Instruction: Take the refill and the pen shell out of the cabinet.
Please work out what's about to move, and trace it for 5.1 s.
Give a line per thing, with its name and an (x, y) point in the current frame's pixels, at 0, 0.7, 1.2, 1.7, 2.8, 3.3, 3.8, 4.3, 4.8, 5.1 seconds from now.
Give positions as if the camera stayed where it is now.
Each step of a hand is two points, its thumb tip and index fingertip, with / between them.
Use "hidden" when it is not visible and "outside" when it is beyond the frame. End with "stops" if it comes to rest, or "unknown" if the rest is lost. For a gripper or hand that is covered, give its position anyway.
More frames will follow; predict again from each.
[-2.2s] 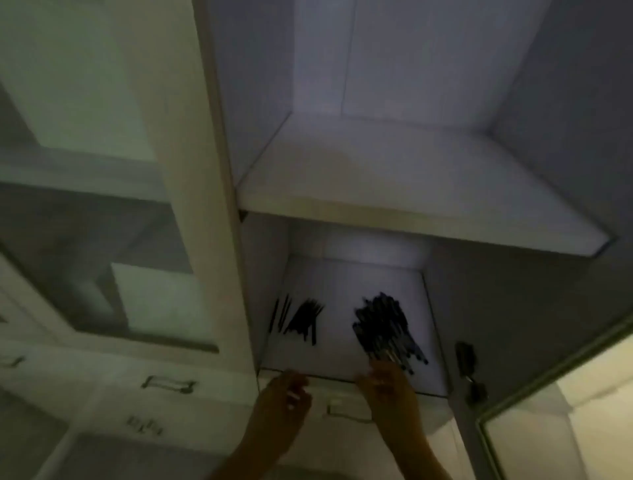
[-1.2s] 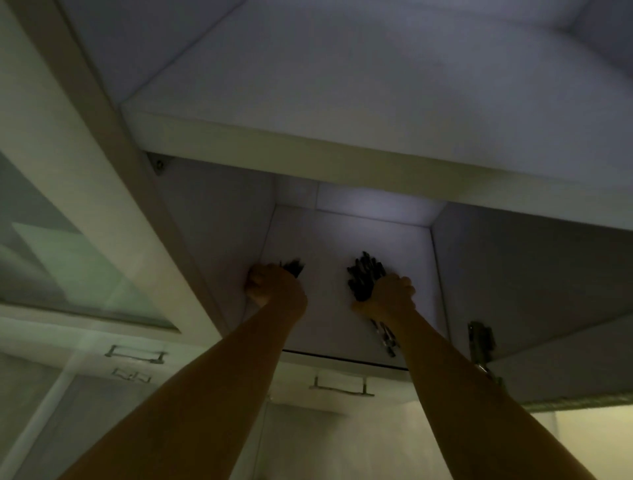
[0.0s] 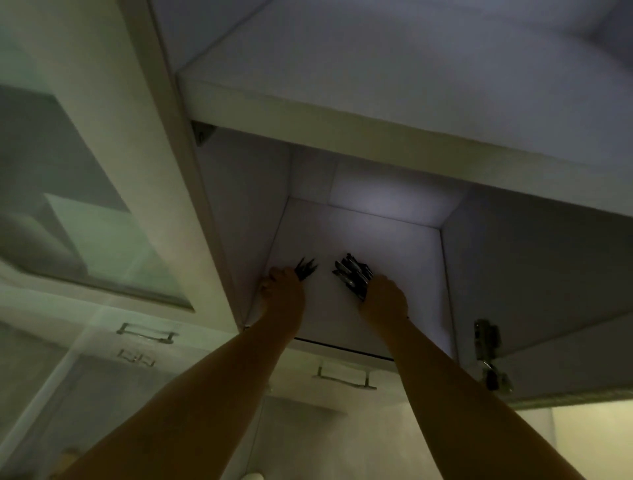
bunch of thin pen refills: (299, 274) (243, 368) outside hidden hidden hidden hidden hidden hidden hidden
bunch of black pen shells: (362, 281) (330, 352) outside outside hidden hidden hidden hidden hidden hidden
left hand: (285, 281)/(278, 272) (251, 363)/(257, 375) outside unknown
right hand: (371, 296)/(373, 289) (310, 352)/(313, 357) outside outside unknown

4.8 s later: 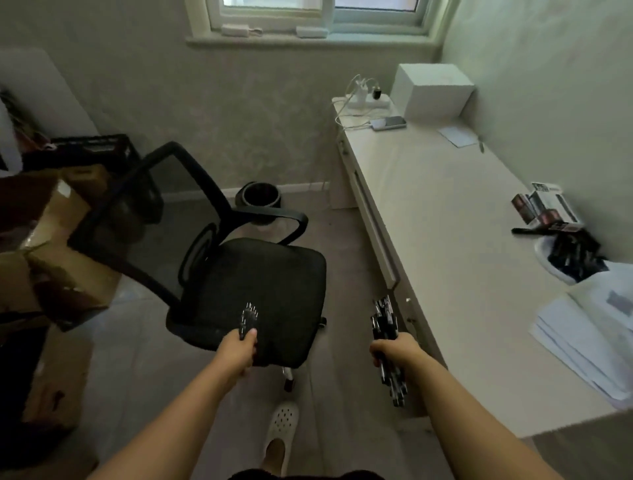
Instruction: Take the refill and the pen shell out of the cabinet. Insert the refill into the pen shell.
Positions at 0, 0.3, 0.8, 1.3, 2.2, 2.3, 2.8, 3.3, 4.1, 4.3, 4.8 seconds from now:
bunch of thin pen refills: (246, 324) (291, 264) (383, 221) (434, 199) (453, 174) (454, 175) (447, 178) (428, 178) stops
bunch of black pen shells: (389, 349) (407, 309) (485, 267) (504, 248) (475, 209) (474, 207) (462, 200) (446, 203) stops
clear pen shell with black grip: hidden hidden hidden hidden hidden hidden hidden hidden (463, 216) (474, 213) (474, 203)
clear pen cap with black clip: hidden hidden hidden hidden hidden hidden hidden hidden (465, 205) (478, 195) (489, 184)
left hand: (253, 332)/(256, 342) (293, 276)/(295, 285) (376, 239)/(374, 245) (422, 214)/(416, 221) (440, 197)/(433, 198) (440, 198)/(435, 198) (447, 204)/(447, 192) (448, 207)/(461, 202) (458, 209)/(470, 202) (463, 205)/(470, 201) (476, 204)/(483, 204)
right hand: (373, 353)/(377, 350) (393, 322)/(396, 323) (460, 286)/(464, 284) (476, 263)/(479, 263) (461, 233)/(475, 240) (460, 231)/(476, 240) (457, 220)/(490, 236) (454, 217)/(485, 225) (462, 212)/(465, 217) (473, 208)/(474, 211) (479, 197)/(478, 197)

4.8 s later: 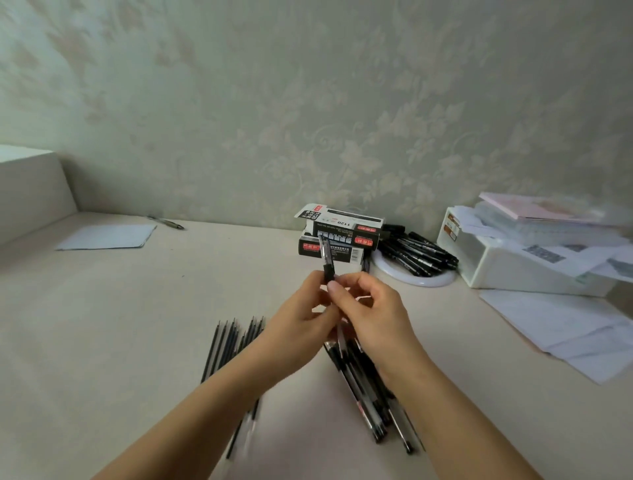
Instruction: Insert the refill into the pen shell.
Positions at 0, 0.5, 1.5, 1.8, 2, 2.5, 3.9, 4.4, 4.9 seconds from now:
clear pen shell with black grip: (334, 302) (316, 308) (284, 299) (294, 307) (297, 312) (310, 319) (308, 325) (309, 325) (304, 317)
clear pen cap with black clip: (325, 250) (338, 305) (330, 318) (307, 357) (305, 357) (310, 368) stops
small silver pen tip cone: hidden hidden (300, 293) (310, 303) (316, 310) (331, 318) (335, 322) (338, 322) (356, 310)
left hand: (340, 299)/(349, 289) (323, 308)/(324, 314) (296, 295)/(277, 301) (301, 305)/(292, 308) (307, 310)/(299, 312) (327, 321)/(324, 317) (330, 325)/(333, 318) (328, 325)/(339, 319) (317, 312)/(331, 310)
right hand: (329, 285)/(327, 286) (325, 302)/(328, 307) (332, 318)/(336, 317) (319, 356)/(316, 352) (307, 353)/(314, 348) (332, 313)/(331, 326) (333, 324)/(332, 319) (339, 320)/(339, 318) (352, 308)/(354, 306)

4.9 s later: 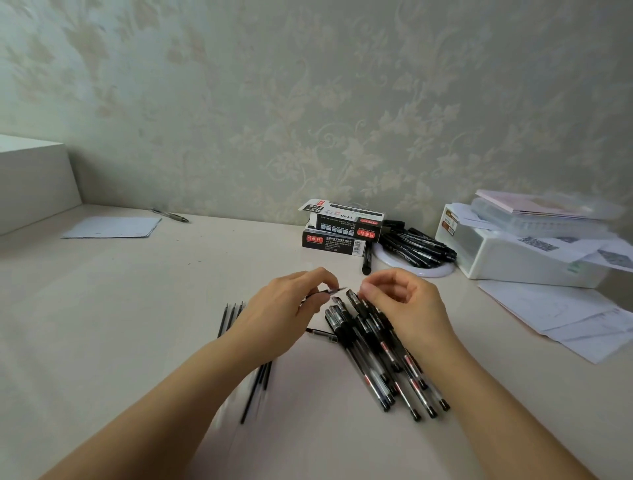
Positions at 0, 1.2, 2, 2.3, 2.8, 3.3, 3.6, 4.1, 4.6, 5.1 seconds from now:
clear pen shell with black grip: (314, 295) (317, 305) (271, 335) (275, 322) (282, 301) (323, 300) (313, 303) (315, 298) (314, 300) (311, 302)
small silver pen tip cone: (363, 288) (323, 345) (323, 345) (323, 345) (323, 345) (323, 345) (323, 345) (323, 345) (323, 345) (327, 337)
thin black pen refill: (336, 291) (357, 281) (406, 305) hidden hidden hidden hidden hidden hidden (427, 335)
thin black pen refill: hidden hidden hidden (279, 310) (289, 295) (356, 284) (392, 270) (382, 274) (341, 285) (333, 291)
left hand: (326, 290)/(339, 288) (340, 291)/(357, 271) (286, 349)/(258, 330) (275, 323)/(265, 322) (282, 295)/(271, 303) (355, 295)/(346, 288) (337, 290)/(348, 298) (341, 288)/(354, 296) (337, 286)/(336, 281) (331, 289)/(337, 294)
right hand: (359, 287)/(362, 284) (372, 268)/(364, 269) (403, 304)/(404, 314) (404, 303)/(404, 312) (402, 289)/(401, 297) (362, 270)/(351, 276) (419, 254)/(401, 263) (404, 256)/(391, 266) (339, 291)/(334, 295) (327, 331)/(324, 332)

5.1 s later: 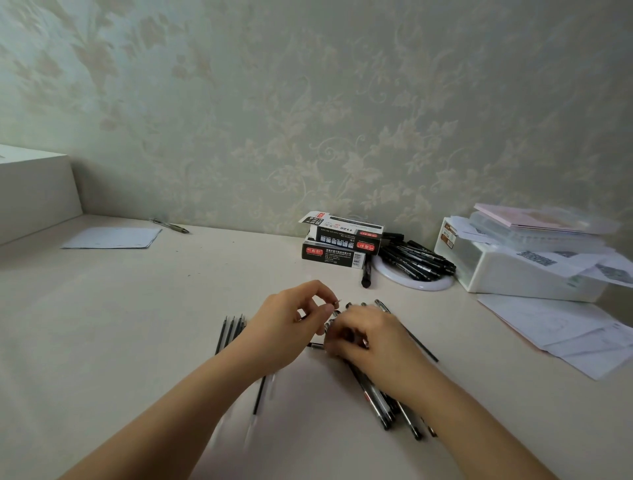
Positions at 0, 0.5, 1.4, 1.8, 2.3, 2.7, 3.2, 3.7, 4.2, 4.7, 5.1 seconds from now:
clear pen shell with black grip: (311, 316) (316, 323) (323, 320) (322, 315) (321, 315) (322, 317) (321, 315) (298, 298) (306, 314) (304, 309) (304, 314)
clear pen cap with black clip: (318, 345) (318, 345) (318, 345) (318, 345) (318, 345) (318, 345) (318, 345) (318, 345) (312, 352) (330, 322) (339, 315)
small silver pen tip cone: (327, 351) (347, 313) (345, 317) (346, 312) (344, 313) (345, 314) (346, 313) (323, 293) (331, 312) (327, 307) hidden
left hand: (331, 303)/(337, 308) (341, 316)/(345, 316) (336, 322)/(347, 319) (336, 317)/(346, 314) (338, 318)/(345, 312) (339, 320)/(345, 317) (339, 318)/(346, 316) (310, 298)/(315, 295) (320, 314)/(325, 312) (314, 310)/(320, 310) (318, 317)/(324, 316)
right hand: (327, 346)/(324, 347) (348, 307)/(345, 302) (345, 308)/(345, 321) (341, 315)/(344, 312) (346, 309)/(348, 320) (346, 307)/(349, 325) (347, 305)/(350, 325) (326, 334)/(329, 324) (311, 348)/(310, 331) (336, 324)/(335, 319) (347, 317)/(343, 310)

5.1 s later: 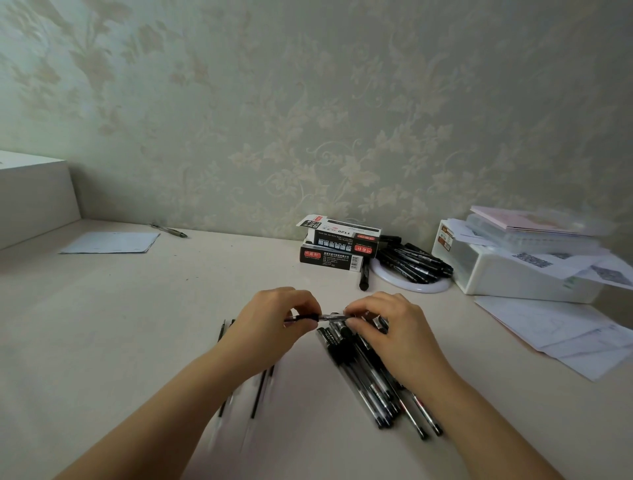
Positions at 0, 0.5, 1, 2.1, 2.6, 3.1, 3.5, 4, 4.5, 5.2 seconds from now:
clear pen shell with black grip: (302, 318) (306, 320) (313, 309) hidden (208, 338) stops
clear pen cap with black clip: (336, 318) (334, 322) (335, 309) hidden (224, 310) stops
clear pen shell with black grip: hidden hidden hidden (336, 366) (335, 303) (321, 312) (316, 314) (301, 301) (308, 310) (317, 308)
clear pen cap with black clip: hidden hidden hidden (315, 340) (348, 285) (351, 303) (348, 304) (345, 310) (321, 354) (324, 356)
left hand: (316, 320)/(322, 319) (322, 322)/(328, 317) (328, 311)/(333, 308) (244, 289)/(236, 289) (339, 298)/(346, 316) (339, 307)/(330, 323) (336, 305)/(320, 323) (332, 297)/(295, 310) (317, 306)/(313, 314) (334, 312)/(323, 306)
right hand: (345, 320)/(341, 313) (344, 326)/(338, 321) (346, 309)/(340, 302) (317, 347)/(330, 352) (334, 301)/(325, 313) (339, 301)/(336, 308) (337, 301)/(331, 311) (337, 310)/(346, 310) (320, 353)/(320, 346) (338, 303)/(333, 316)

